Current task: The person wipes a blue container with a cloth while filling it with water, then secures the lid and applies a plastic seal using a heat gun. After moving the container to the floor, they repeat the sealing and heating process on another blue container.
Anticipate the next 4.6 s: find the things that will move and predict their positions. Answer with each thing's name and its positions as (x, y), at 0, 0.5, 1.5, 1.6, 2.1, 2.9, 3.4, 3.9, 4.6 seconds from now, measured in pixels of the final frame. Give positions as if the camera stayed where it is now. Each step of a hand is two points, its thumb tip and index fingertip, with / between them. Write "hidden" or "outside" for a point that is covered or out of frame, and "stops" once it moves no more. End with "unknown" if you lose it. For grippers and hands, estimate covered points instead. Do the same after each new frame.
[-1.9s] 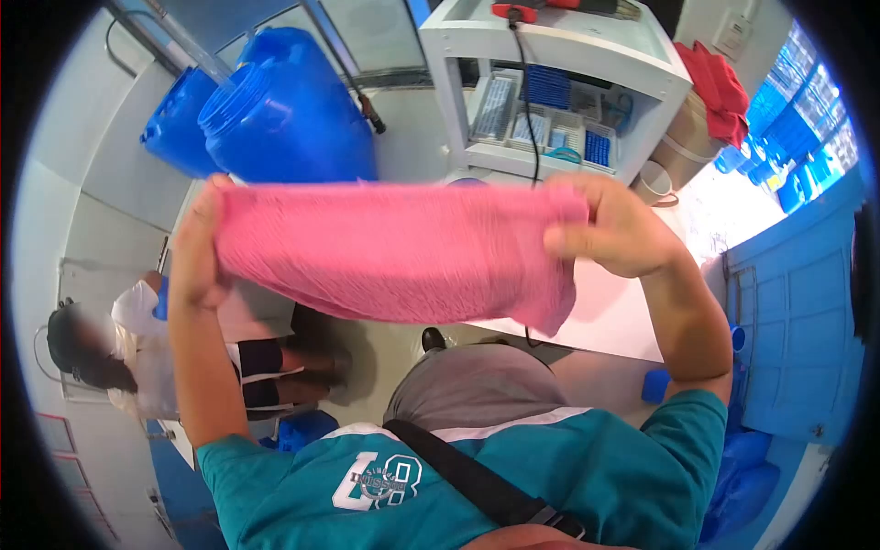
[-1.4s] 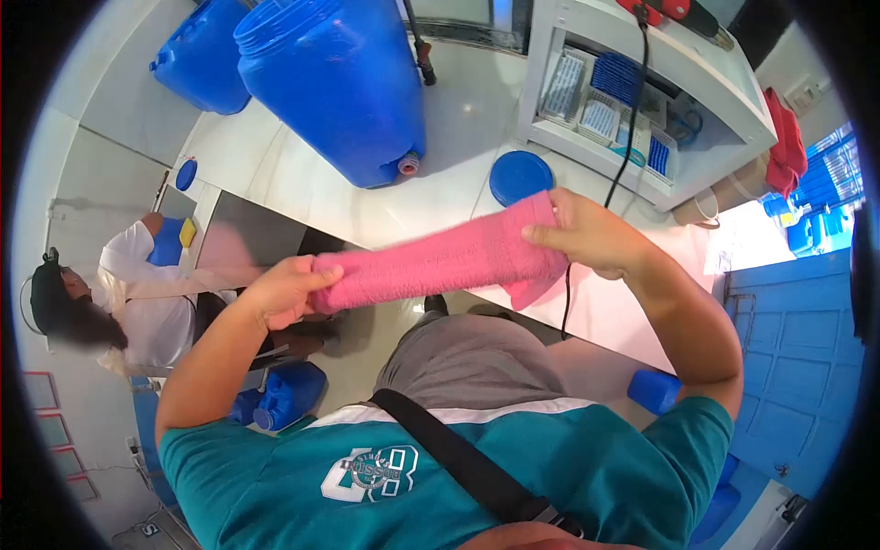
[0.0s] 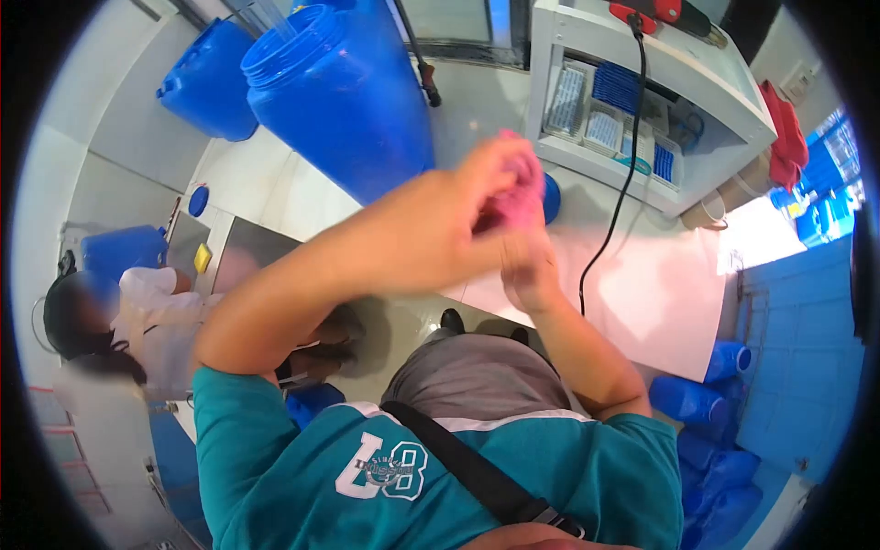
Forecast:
pink cloth: (512, 197) (341, 72) (291, 96) (321, 134) (312, 123) (295, 89) (311, 95) (308, 54) (315, 76)
left hand: (504, 225)/(515, 178) (266, 7)/outside (290, 19)/(311, 11) (290, 18)/(312, 10) (292, 13)/(321, 3) (260, 1)/outside (253, 0)/(319, 5) (249, 10)/(304, 7) (251, 9)/(303, 10)
right hand: (503, 220)/(499, 176) (311, 113)/(376, 31) (278, 137)/(253, 111) (309, 162)/(290, 137) (307, 172)/(283, 148) (281, 144)/(259, 120) (293, 139)/(283, 121) (299, 69)/(322, 15) (257, 132)/(245, 86)

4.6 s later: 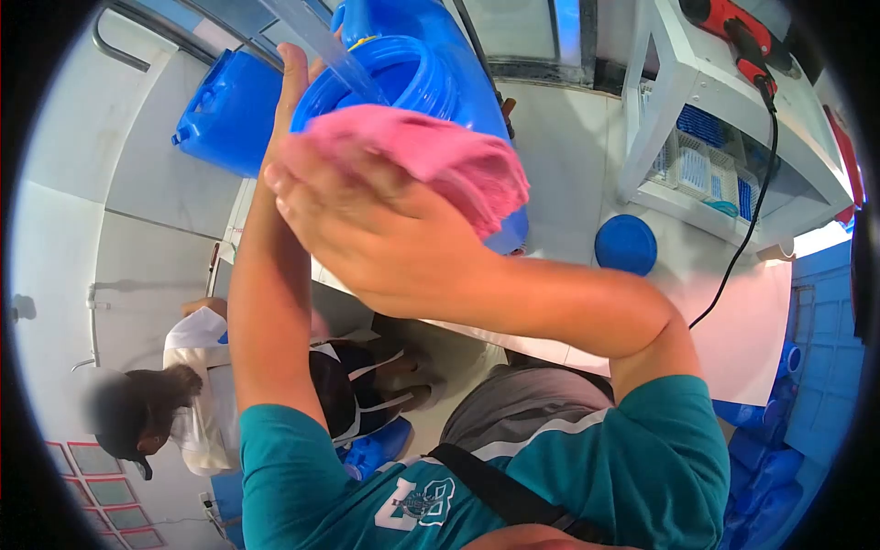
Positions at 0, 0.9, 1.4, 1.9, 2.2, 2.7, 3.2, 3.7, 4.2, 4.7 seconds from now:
pink cloth: (419, 158) (507, 148) (385, 35) (531, 212) (478, 68) (553, 286) (382, 358) (298, 137) (317, 86) (322, 108)
left hand: (279, 42)/(352, 38) (262, 58)/(347, 42) (264, 59)/(344, 42) (263, 62)/(347, 40) (264, 62)/(343, 47) (239, 156)/(263, 126) (355, 319)/(365, 298) (270, 121)/(326, 92) (298, 105)/(324, 72) (327, 137)/(350, 109)
right hand: (341, 247)/(308, 181) (499, 105)/(464, 118) outside/(344, 3) (524, 163)/(504, 164) (475, 34)/(429, 57) (616, 257)/(554, 229) (567, 222)/(529, 168) (478, 95)/(455, 58) (489, 99)/(459, 63) (496, 98)/(464, 63)

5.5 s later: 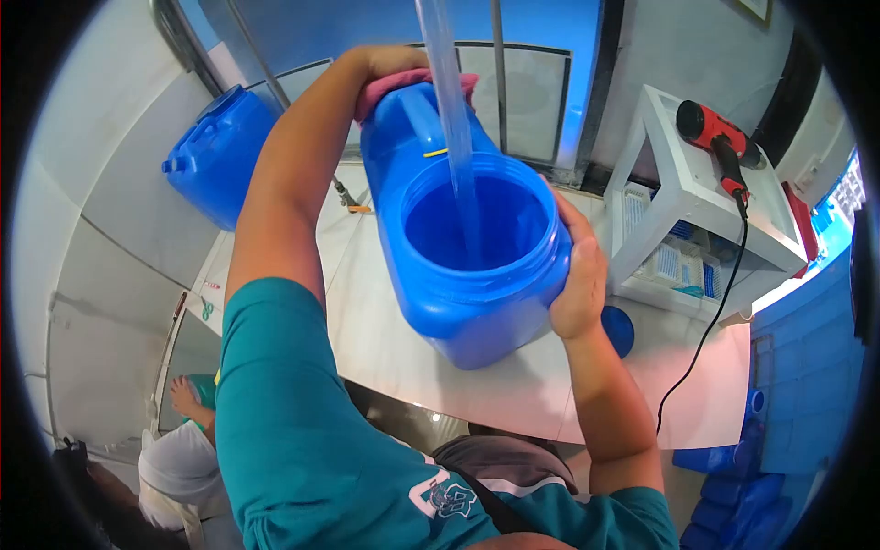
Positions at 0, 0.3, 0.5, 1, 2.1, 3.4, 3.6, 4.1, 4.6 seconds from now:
pink cloth: (406, 82) (398, 107) (393, 127) (376, 193) (374, 231) (430, 349) (435, 358) (373, 191) (388, 305)
left hand: (441, 78)/(446, 86) (424, 162)/(439, 157) (419, 289)/(428, 278) (372, 198)/(375, 157) (361, 210)/(374, 155) (427, 191)/(436, 176) (426, 298)/(426, 269) (411, 220)/(412, 170) (417, 328)/(379, 242)

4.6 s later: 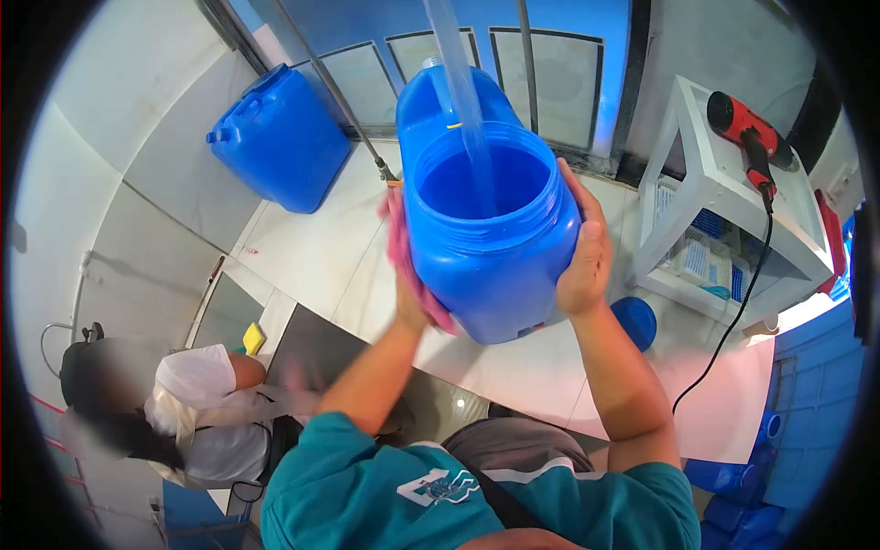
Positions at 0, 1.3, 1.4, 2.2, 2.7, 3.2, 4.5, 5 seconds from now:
pink cloth: (406, 261) (446, 336) (447, 347) (528, 223) (557, 297) (563, 304) (574, 220) (536, 254)
left hand: (430, 285)/(403, 204) (438, 298)/(443, 281) (437, 317)/(438, 294) (380, 146)/(428, 141) (379, 151)/(423, 148) (387, 174)/(410, 149) (377, 183)/(403, 159) (379, 182)/(406, 160)
right hand: (594, 221)/(566, 168) (540, 283)/(583, 204) (528, 291)/(593, 227) (536, 167)/(559, 103) (565, 296)/(590, 236) (572, 249)/(543, 253) (593, 185)/(556, 153) (467, 321)/(464, 264)

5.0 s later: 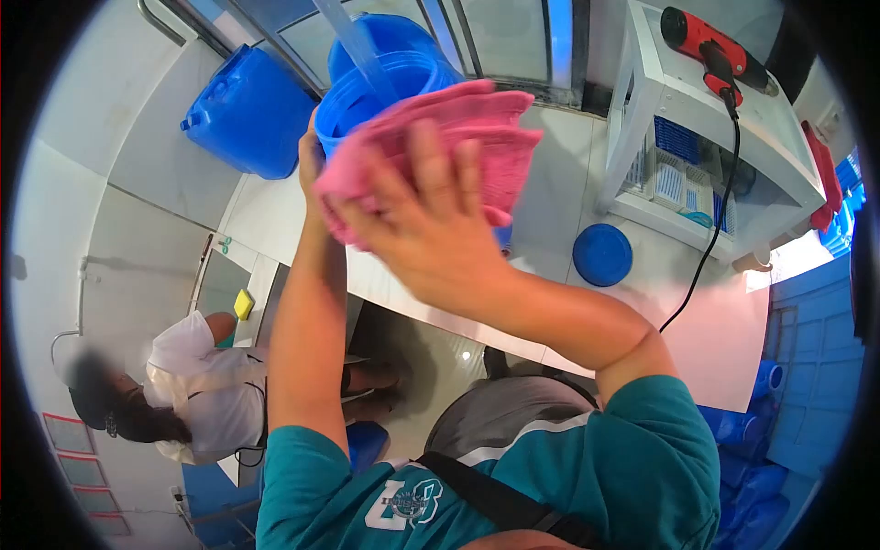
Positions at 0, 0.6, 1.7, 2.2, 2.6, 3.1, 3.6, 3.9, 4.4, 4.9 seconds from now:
pink cloth: (433, 158) (501, 169) (503, 224) (329, 168) (337, 93) (331, 83) (341, 207) (334, 135) (371, 25) (349, 74)
left hand: (313, 128)/(338, 104) (302, 123)/(339, 105) (301, 123)/(338, 102) (225, 278)/(228, 226) (315, 100)/(350, 93) (331, 73)/(353, 50) (345, 222)/(371, 169) (328, 128)/(351, 107) (391, 10)/(412, 2) (400, 124)/(421, 121)
right hand: (377, 232)/(355, 173) (468, 204)/(475, 150) (498, 202)/(496, 166) (273, 276)/(255, 203) (458, 127)/(479, 74) (456, 146)/(475, 81) (464, 145)/(478, 79) (465, 144)/(475, 78) (470, 145)/(482, 81) (476, 142)/(482, 82)

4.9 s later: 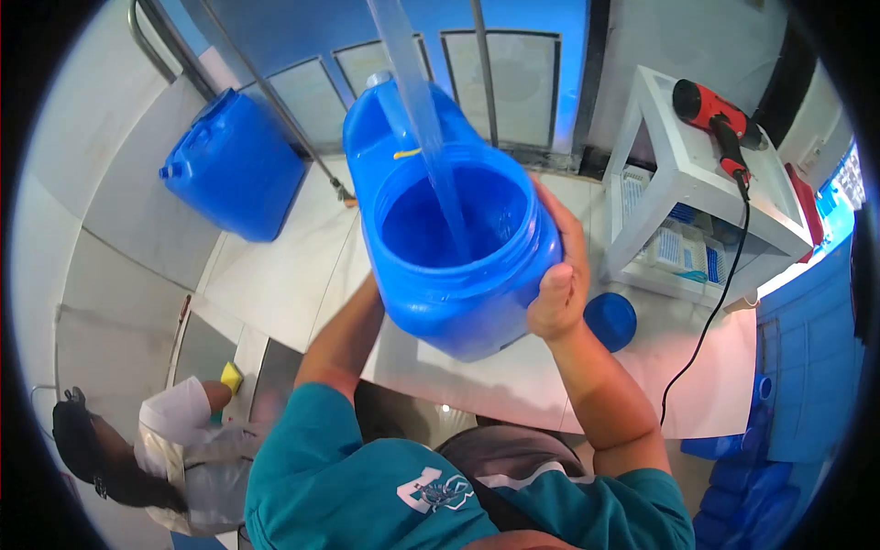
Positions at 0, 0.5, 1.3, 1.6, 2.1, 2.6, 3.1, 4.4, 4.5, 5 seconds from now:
pink cloth: (379, 151) (359, 239) (460, 373) (486, 299) (521, 174) (529, 192) (521, 181) (461, 134) (477, 131) (552, 220)
left hand: (411, 199)/(431, 196) (349, 239)/(370, 193) (439, 442)/(459, 352) (339, 428)/(310, 347) (340, 229)/(373, 195) (334, 238)/(367, 206) (331, 251)/(363, 214) (354, 247)/(365, 199) stops
right hand: (565, 273)/(544, 184) (570, 268)/(544, 189) (501, 445)/(492, 419) (432, 375)/(452, 311) (537, 179)/(504, 196) (543, 163)/(491, 158) (537, 168)/(502, 159) (464, 131)/(442, 146) (506, 147)/(476, 149) (547, 255)/(531, 245)

